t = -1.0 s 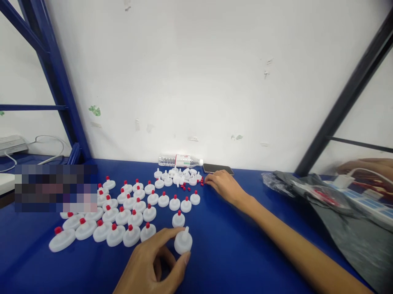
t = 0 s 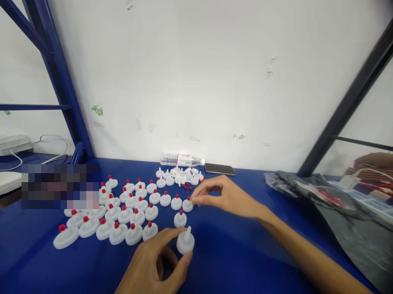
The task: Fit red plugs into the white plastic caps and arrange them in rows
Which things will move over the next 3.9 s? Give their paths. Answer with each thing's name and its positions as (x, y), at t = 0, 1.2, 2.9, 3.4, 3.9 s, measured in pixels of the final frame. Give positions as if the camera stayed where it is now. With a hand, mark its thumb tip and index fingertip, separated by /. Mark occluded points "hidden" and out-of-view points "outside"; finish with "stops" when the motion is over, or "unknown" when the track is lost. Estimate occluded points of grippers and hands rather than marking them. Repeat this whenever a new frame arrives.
white plastic cap: (185, 242) (200, 217) stops
white plastic cap: hidden (224, 182) hidden (184, 242) (189, 240)
small red plug: (191, 198) hidden (200, 210) stops
small red plug: hidden hidden hidden (196, 197) (190, 226)
right hand: (194, 202)/(190, 204) (200, 217)/(196, 220) (221, 201)/(219, 204) (201, 201)/(196, 203) (190, 232)/(185, 225)

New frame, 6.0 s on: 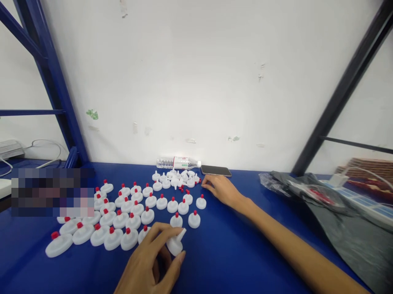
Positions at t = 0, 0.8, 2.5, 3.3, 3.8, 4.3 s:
white plastic cap: (175, 244) (177, 239) (196, 211) stops
white plastic cap: hidden hidden (190, 183) hidden hidden (170, 240)
small red plug: hidden (177, 226) (197, 204) stops
small red plug: hidden hidden hidden (199, 181) (199, 184) (202, 172)
left hand: (182, 249)/(185, 236) (180, 246)/(174, 217) (178, 242)/(178, 221) unknown
right hand: (203, 184)/(203, 186) (178, 235)/(175, 229) (199, 183)/(191, 176) (205, 178)/(193, 173) (203, 184)/(198, 185) (205, 174)/(198, 171)

